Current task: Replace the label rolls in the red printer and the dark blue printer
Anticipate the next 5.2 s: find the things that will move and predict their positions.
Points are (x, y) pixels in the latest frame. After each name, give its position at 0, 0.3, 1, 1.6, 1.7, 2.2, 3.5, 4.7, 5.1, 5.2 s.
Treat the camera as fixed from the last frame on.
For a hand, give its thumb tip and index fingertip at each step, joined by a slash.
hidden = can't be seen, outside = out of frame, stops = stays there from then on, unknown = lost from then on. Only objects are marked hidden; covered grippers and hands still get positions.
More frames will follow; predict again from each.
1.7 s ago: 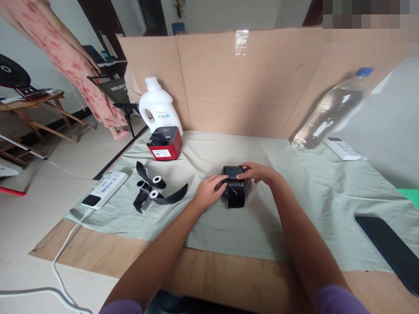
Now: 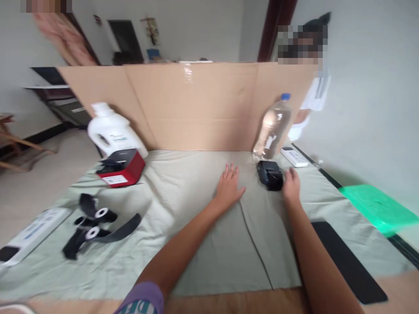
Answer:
red printer with black lid: (122, 168) (129, 165) (129, 167) (193, 194) (196, 197) (196, 197) (193, 203) (190, 205) (188, 192) (184, 198)
black label roll with white core: hidden hidden hidden hidden hidden hidden hidden (151, 190) (117, 177) (120, 178)
left hand: (244, 186)/(239, 166) (119, 156)/(105, 149) (106, 169)/(110, 165) (166, 214)/(165, 194) (173, 217)/(171, 197) (172, 217)/(171, 197) (168, 214)/(173, 207) (168, 213)/(172, 204) (169, 214)/(174, 208) (165, 215)/(170, 205)
right hand: (288, 170)/(290, 167) (228, 172)/(230, 165) (125, 179)/(136, 156) (187, 220)/(205, 190) (192, 224)/(209, 194) (194, 222)/(211, 194) (205, 201)/(200, 189) (143, 188)/(152, 186) (118, 176)/(120, 172) (122, 175)/(121, 171)

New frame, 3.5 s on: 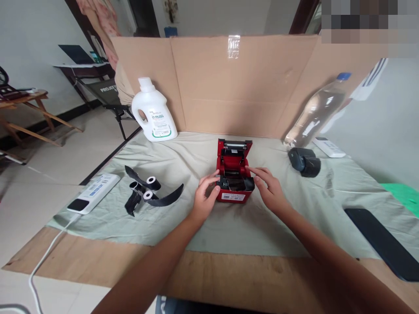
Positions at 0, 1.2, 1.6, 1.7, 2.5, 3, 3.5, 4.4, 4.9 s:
red printer with black lid: (234, 181) (235, 181) (232, 169) (230, 173) (231, 173) (233, 174) (233, 177) stops
black label roll with white core: (153, 183) (153, 183) (153, 183) (153, 183) (153, 183) (150, 168) (192, 169) (238, 167) (233, 169)
black label roll with white core: hidden (211, 160) (162, 151) (162, 152) hidden hidden (168, 158) stops
left hand: (218, 185)/(220, 180) (218, 185)/(220, 178) (218, 186)/(221, 181) (217, 186)/(219, 178) (217, 184)/(222, 175) (218, 184)/(224, 175) (215, 185)/(222, 179) (214, 198)/(222, 190) (225, 203)/(226, 186)
right hand: (256, 177)/(247, 166) (205, 157)/(209, 157) (163, 149)/(164, 146) (164, 150)/(163, 146) (155, 161)/(148, 154) (149, 171)/(147, 165) (189, 170)/(192, 162) (242, 171)/(235, 166) (233, 169)/(227, 165)

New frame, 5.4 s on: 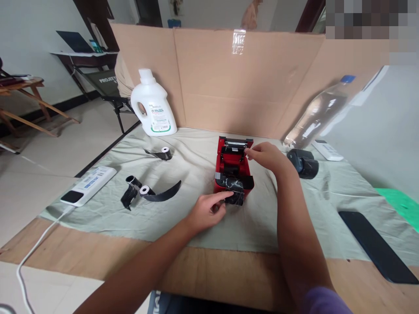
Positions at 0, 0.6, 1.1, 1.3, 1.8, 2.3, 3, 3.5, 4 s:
black label roll with white core: (166, 154) (166, 154) (166, 154) (166, 154) (166, 154) (166, 153) (163, 173) stops
left hand: (222, 205)/(232, 194) (222, 214)/(236, 213) (211, 190)/(219, 173) (210, 190)/(222, 172) (204, 184)/(214, 168) (168, 155)/(167, 149) (162, 174)/(163, 170) (166, 172)/(165, 165) (214, 177)/(215, 169)

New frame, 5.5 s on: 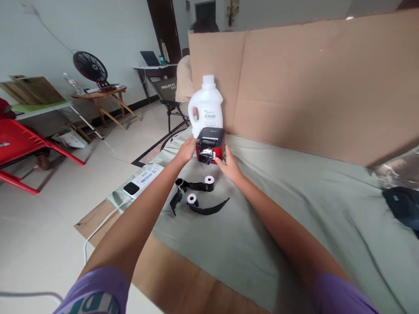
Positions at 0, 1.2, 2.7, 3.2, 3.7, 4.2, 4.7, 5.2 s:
dark blue printer: (404, 206) (404, 206) (370, 208) (296, 202) (298, 208) stops
left hand: (196, 138)/(200, 136) (198, 223)/(206, 214) unknown
right hand: (217, 159)/(225, 144) (344, 286)/(329, 254) (364, 211)/(400, 205) (288, 208)/(322, 190) (303, 201)/(321, 190) (345, 211)/(334, 213) (328, 211)/(319, 202) (325, 210)/(312, 196)

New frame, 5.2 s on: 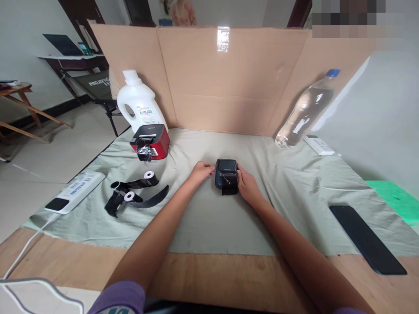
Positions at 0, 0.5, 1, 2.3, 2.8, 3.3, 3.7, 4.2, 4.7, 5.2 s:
black label roll with white core: hidden hidden hidden hidden hidden (227, 168) (224, 165) (177, 155) (155, 186) (154, 188)
left hand: (215, 169)/(215, 171) (215, 169)/(215, 171) (215, 169)/(215, 171) (211, 169)/(218, 164) (212, 169)/(220, 166) (220, 160)/(223, 157) (224, 171)/(227, 167) (180, 162)/(176, 162) (157, 191)/(148, 190) (122, 186)/(126, 178)

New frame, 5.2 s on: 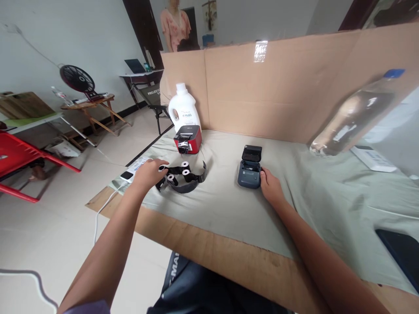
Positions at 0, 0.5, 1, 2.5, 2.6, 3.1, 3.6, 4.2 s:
black label roll with white core: (185, 166) (183, 152) (251, 159) hidden hidden hidden hidden hidden
left hand: (167, 169)/(169, 164) (184, 155)/(185, 148) (249, 160)/(246, 153) (248, 183)/(248, 182) (248, 183)/(248, 183) (248, 182)/(248, 182) (239, 175)/(240, 171) (236, 174)/(244, 166)
right hand: (262, 172)/(259, 168) (262, 172)/(259, 167) (252, 160)/(250, 158) (253, 168)/(253, 167) (251, 169)/(252, 167) (250, 169)/(253, 162) stops

